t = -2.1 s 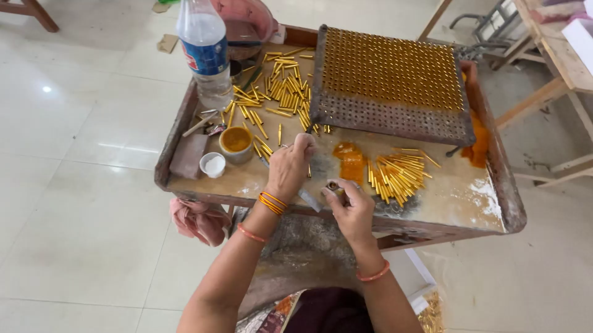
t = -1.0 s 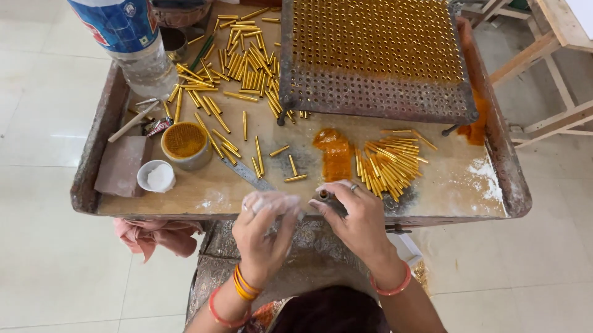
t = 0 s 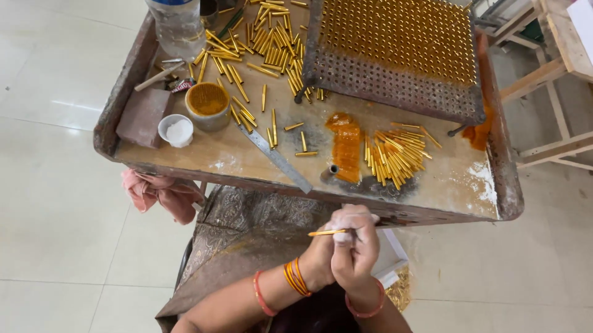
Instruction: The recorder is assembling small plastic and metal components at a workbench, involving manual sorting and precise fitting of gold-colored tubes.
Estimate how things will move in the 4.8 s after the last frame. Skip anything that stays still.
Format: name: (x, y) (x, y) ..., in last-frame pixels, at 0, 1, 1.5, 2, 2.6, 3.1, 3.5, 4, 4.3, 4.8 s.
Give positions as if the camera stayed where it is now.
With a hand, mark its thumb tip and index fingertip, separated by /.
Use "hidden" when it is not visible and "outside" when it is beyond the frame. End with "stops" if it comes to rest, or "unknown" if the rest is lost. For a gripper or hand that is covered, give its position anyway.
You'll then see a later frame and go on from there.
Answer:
gold tube with orange bristles: (327, 232) (323, 225) (325, 233) (315, 219) (308, 197) (305, 197) (308, 201) (358, 188) hidden hidden
small dark metal cylinder mould: (331, 171) (331, 171) (331, 171) (331, 171) (331, 171) (331, 171) (331, 171) (331, 171) (325, 169) (296, 160)
left hand: (363, 244)/(366, 223) (326, 230)/(327, 227) (315, 227)/(313, 224) (272, 208)/(288, 195) (291, 206)/(274, 180) (290, 204)/(273, 177) (288, 212)/(302, 190) (295, 195)/(294, 178) (325, 178)/(328, 138) (340, 196)/(343, 171)
right hand: (338, 227)/(341, 226) (336, 235)/(340, 229) (325, 241)/(325, 224) (320, 227)/(317, 215) (313, 208)/(313, 195) (309, 207)/(308, 194) (309, 209)/(309, 196) (359, 190)/(360, 180) (392, 158)/(402, 143) (373, 152)/(382, 126)

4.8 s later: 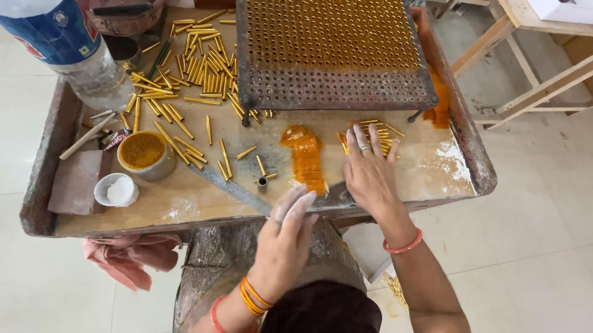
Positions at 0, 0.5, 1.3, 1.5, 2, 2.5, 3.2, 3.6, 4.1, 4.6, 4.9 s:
stack of orange bristles: (306, 159) (311, 176) (314, 168) (315, 169) (312, 170) (313, 172) (313, 173) (312, 179) (315, 178) (313, 176) (314, 173)
left hand: (313, 217)/(309, 193) (280, 167)/(277, 130) (272, 158)/(276, 120) (277, 155)/(279, 117) (271, 161)/(275, 123) (271, 164)/(275, 122) (268, 158)/(272, 119) (271, 161)/(278, 123) (274, 156)/(280, 121) (271, 189)/(282, 134) (278, 234)/(287, 171)
right hand: (347, 160)/(351, 132) (291, 152)/(283, 130) (352, 145)/(343, 121) (346, 145)/(337, 120) (342, 144)/(330, 117) (313, 152)/(307, 140) (307, 139)/(298, 124) (313, 163)/(302, 150) (350, 145)/(332, 122) (336, 172)/(323, 159) (320, 214)/(326, 201)

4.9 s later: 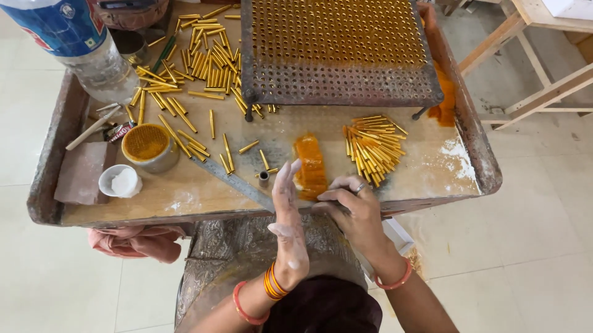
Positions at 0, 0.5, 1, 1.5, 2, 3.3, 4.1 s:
stack of orange bristles: (310, 166) (311, 165) (311, 165) (311, 169) (312, 167) (311, 168) (316, 177)
left hand: (272, 225)/(283, 164) (281, 211)/(285, 155) (272, 192)/(276, 147) (272, 171)/(276, 132) (289, 229)/(302, 188) (321, 236)/(310, 202) (288, 164)/(299, 125)
right hand: (317, 208)/(323, 195) (336, 187)/(335, 169) (364, 176)/(354, 142) (354, 165)/(347, 134) (319, 171)/(318, 156) (312, 152)/(311, 146) (311, 149)/(302, 138)

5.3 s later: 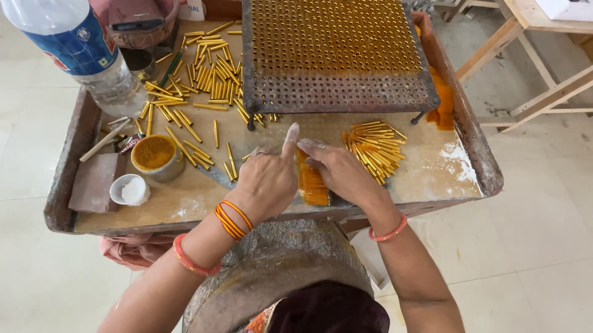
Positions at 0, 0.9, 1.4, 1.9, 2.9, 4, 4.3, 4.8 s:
gold tube: (247, 156) (247, 156) (247, 156) (247, 156) hidden (326, 239) (330, 232) (327, 231)
left hand: (288, 169)/(286, 119) (275, 161)/(278, 127) (265, 172)/(274, 132) (271, 175)/(280, 138) (214, 159)/(231, 135) (320, 245)/(320, 215) (326, 239)/(325, 206) (323, 239)/(320, 207)
right hand: (316, 165)/(301, 144) (346, 148)/(330, 126) (312, 163)/(310, 151) (317, 162)/(317, 155) (446, 160)/(458, 159) (325, 189)/(324, 177) (322, 184)/(321, 175) (322, 185)/(324, 178)

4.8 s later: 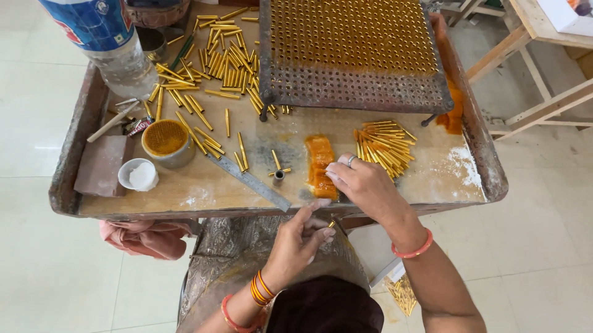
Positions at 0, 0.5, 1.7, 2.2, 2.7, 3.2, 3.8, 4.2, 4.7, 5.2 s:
gold tube: (331, 225) (335, 249) (305, 219) (303, 224) (310, 227) (309, 229) (299, 216) (310, 228) (338, 229) (332, 227)
small tuft of orange bristles: hidden hidden (312, 233) (332, 227) (329, 223) (318, 228) (320, 231) (321, 233) (323, 236) (315, 233)
left hand: (327, 233)/(326, 201) (324, 260)/(336, 258) (300, 224)/(306, 226) (300, 228)/(304, 219) (299, 230)/(299, 224) (299, 231)/(299, 224) (296, 233)/(290, 222) (296, 227)/(319, 236) (318, 247)/(309, 228) (317, 251)/(304, 226)
right hand: (330, 178)/(332, 171) (329, 179)/(331, 174) (310, 253)/(315, 221) (331, 226)/(333, 223) (328, 224)/(327, 219) (314, 232)/(319, 213) (303, 215)/(304, 205) (312, 228)/(312, 222) (345, 225)/(343, 221) (344, 221)/(342, 218)

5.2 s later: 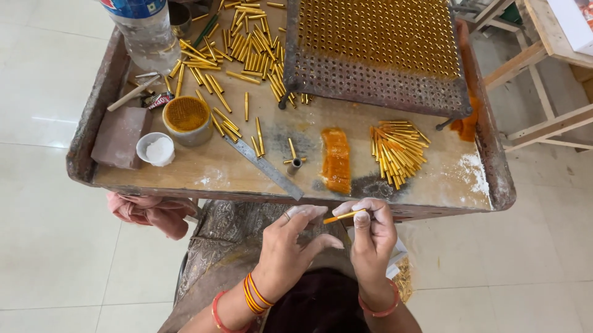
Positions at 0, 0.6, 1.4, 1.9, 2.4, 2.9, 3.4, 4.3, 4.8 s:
gold tube: (347, 216) (330, 180) (317, 156) (331, 174) (328, 170) (324, 171) (322, 171) (363, 226) (328, 229)
gold tube: (295, 160) (295, 160) (295, 160) (306, 156) (295, 160) (287, 161) stops
small dark metal cylinder mould: (295, 166) (295, 166) (295, 166) (322, 170) (321, 170) (318, 173) stops
small tuft of orange bristles: (330, 220) hidden hidden hidden hidden hidden hidden hidden (316, 217)
left hand: (334, 237)/(323, 212) (306, 205)/(278, 170) (303, 203)/(270, 165) (301, 159)/(304, 145) (296, 167)/(295, 160) (303, 225)/(320, 230) (317, 227)/(341, 235) (347, 235)/(342, 225) (325, 229)/(328, 225)
right hand: (361, 211)/(359, 208) (331, 177)/(335, 170) (317, 160)/(325, 150) (319, 179)/(323, 161) (313, 177)/(324, 162) (306, 181)/(319, 167) (319, 176)/(325, 159) (370, 228)/(371, 220) (332, 237)/(339, 230)

